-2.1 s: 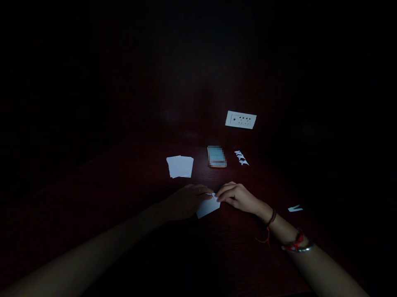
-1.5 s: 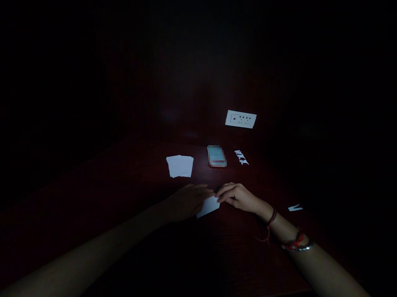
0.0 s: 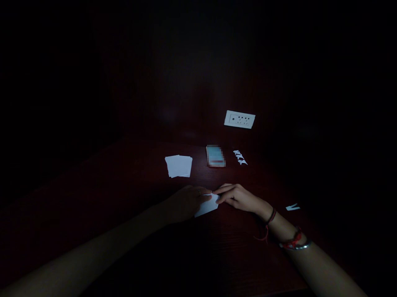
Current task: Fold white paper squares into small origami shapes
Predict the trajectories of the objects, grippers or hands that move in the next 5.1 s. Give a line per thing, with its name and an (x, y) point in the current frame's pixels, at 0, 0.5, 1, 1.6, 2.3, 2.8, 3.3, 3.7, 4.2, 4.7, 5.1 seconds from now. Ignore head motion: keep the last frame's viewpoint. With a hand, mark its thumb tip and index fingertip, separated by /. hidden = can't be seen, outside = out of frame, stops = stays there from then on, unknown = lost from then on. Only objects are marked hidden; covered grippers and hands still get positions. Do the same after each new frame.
white folded paper square: (207, 205) (207, 205) (207, 205) (208, 204) (209, 204) (210, 204) (210, 203) (209, 205) (208, 206) (209, 208) (200, 197)
left hand: (201, 206)/(214, 198) (201, 205)/(212, 197) (202, 207)/(213, 198) (200, 205)/(214, 197) (202, 206)/(214, 198) (204, 205)/(214, 198) (203, 204)/(214, 198) (203, 204)/(213, 199) (207, 190)/(210, 190) (210, 192)/(212, 192) (198, 183)/(200, 186)
right hand: (224, 200)/(217, 205) (226, 201)/(216, 207) (226, 200)/(216, 207) (224, 196)/(213, 196) (223, 197)/(215, 197) (226, 199)/(218, 198) (229, 201)/(224, 203) (223, 197)/(217, 194) (217, 189)/(217, 190) (215, 194)/(213, 194) (229, 181)/(228, 183)

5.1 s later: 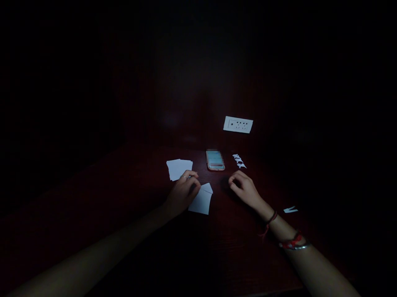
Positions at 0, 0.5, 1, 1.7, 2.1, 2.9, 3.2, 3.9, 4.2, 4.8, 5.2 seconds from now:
white folded paper square: (202, 200) (214, 201) (215, 200) (219, 197) (219, 197) (218, 197) (218, 196) (216, 200) stops
left hand: (200, 186)/(201, 189) (206, 189)/(204, 193) (204, 203)/(211, 198) (202, 209)/(213, 203) (202, 209)/(214, 204) (203, 209)/(215, 200) stops
right hand: (229, 184)/(228, 186) (220, 188)/(220, 194) (220, 193)/(219, 189) (224, 194)/(224, 184) (226, 196)/(223, 188) (223, 196)/(222, 192) (223, 195)/(221, 182) (226, 204)/(216, 204) (226, 207)/(218, 208) stops

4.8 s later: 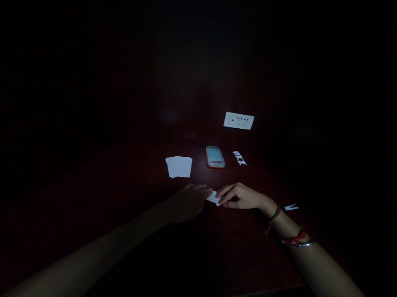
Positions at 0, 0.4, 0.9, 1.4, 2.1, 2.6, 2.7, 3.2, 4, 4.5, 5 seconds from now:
left hand: (201, 204)/(214, 194) (203, 204)/(213, 195) (204, 205)/(213, 195) (204, 204)/(214, 193) (204, 202)/(214, 192) (205, 203)/(214, 194) (205, 203)/(214, 194) (205, 203)/(215, 192) (208, 202)/(212, 198) (204, 196)/(206, 193) (207, 192)/(206, 192)
right hand: (227, 207)/(218, 206) (226, 204)/(219, 206) (227, 203)/(218, 203) (224, 203)/(215, 201) (223, 202)/(211, 197) (224, 203)/(217, 200) (224, 200)/(217, 200) (224, 199)/(212, 193) (223, 194)/(221, 189) (219, 198)/(217, 195) (216, 198)/(215, 196)

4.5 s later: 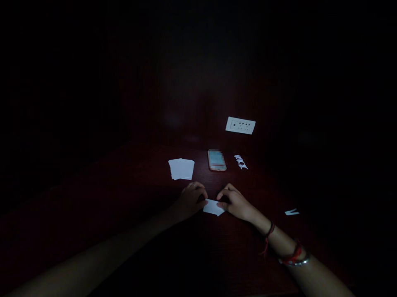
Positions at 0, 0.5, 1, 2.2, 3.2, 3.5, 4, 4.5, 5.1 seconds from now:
white folded paper square: (213, 207) (214, 209) (214, 206) (211, 209) (208, 212) stops
left hand: (205, 201)/(207, 198) (208, 198)/(207, 199) (210, 197)/(211, 199) (208, 214)/(209, 215) (209, 206)/(211, 204) (208, 203)/(212, 204) (209, 206)/(212, 208) (204, 207)/(213, 207) (192, 205)/(208, 207)
right hand: (219, 205)/(217, 201) (216, 204)/(215, 202) (217, 200)/(214, 201) (220, 209)/(217, 201) (219, 206)/(215, 203) (219, 203)/(216, 206) (222, 208)/(218, 210) (225, 210)/(214, 209) (230, 210)/(222, 213)

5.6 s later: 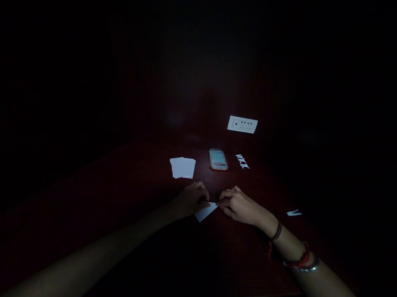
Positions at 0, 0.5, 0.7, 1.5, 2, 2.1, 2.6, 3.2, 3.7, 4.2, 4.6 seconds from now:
white folded paper square: (205, 211) (206, 213) (207, 214) (213, 198) (213, 195) (214, 196) (214, 198) (211, 193) (213, 201) (213, 198) (211, 195)
left hand: (210, 203)/(209, 200) (210, 204)/(210, 204) (210, 204)/(211, 204) (211, 194)/(213, 195) (209, 191)/(211, 194) (212, 194)/(214, 195) (209, 194)/(213, 196) (208, 190)/(210, 185) (213, 196)/(213, 199) (209, 194)/(210, 198) (208, 190)/(209, 194)
right hand: (223, 209)/(218, 210) (220, 205)/(217, 207) (220, 206)/(218, 207) (221, 197)/(219, 199) (221, 195)/(219, 193) (220, 197)/(218, 197) (221, 199)/(220, 200) (225, 194)/(223, 196) (221, 198)/(219, 200) (225, 198)/(224, 200) (225, 194)/(223, 193)

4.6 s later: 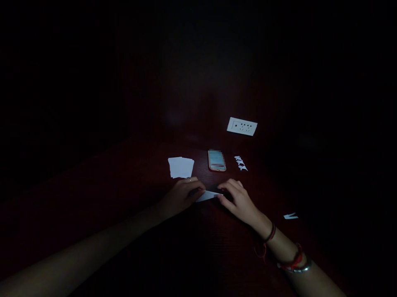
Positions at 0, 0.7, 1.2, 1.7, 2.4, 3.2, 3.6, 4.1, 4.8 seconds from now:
white folded paper square: (208, 196) (207, 206) (213, 200) (219, 207) (221, 209) (219, 206) stops
left hand: (205, 190)/(206, 194) (207, 196)/(204, 193) (205, 205)/(209, 203) (208, 210)/(213, 209) (209, 213)/(219, 209) (207, 210)/(217, 206) (206, 211)/(218, 207) (207, 211)/(218, 206) (210, 214)/(219, 208)
right hand: (222, 195)/(220, 193) (215, 202)/(213, 195) (219, 198)/(214, 197) (221, 198)/(220, 199) (221, 198)/(222, 201) (220, 198)/(224, 203) (224, 200)/(224, 203) stops

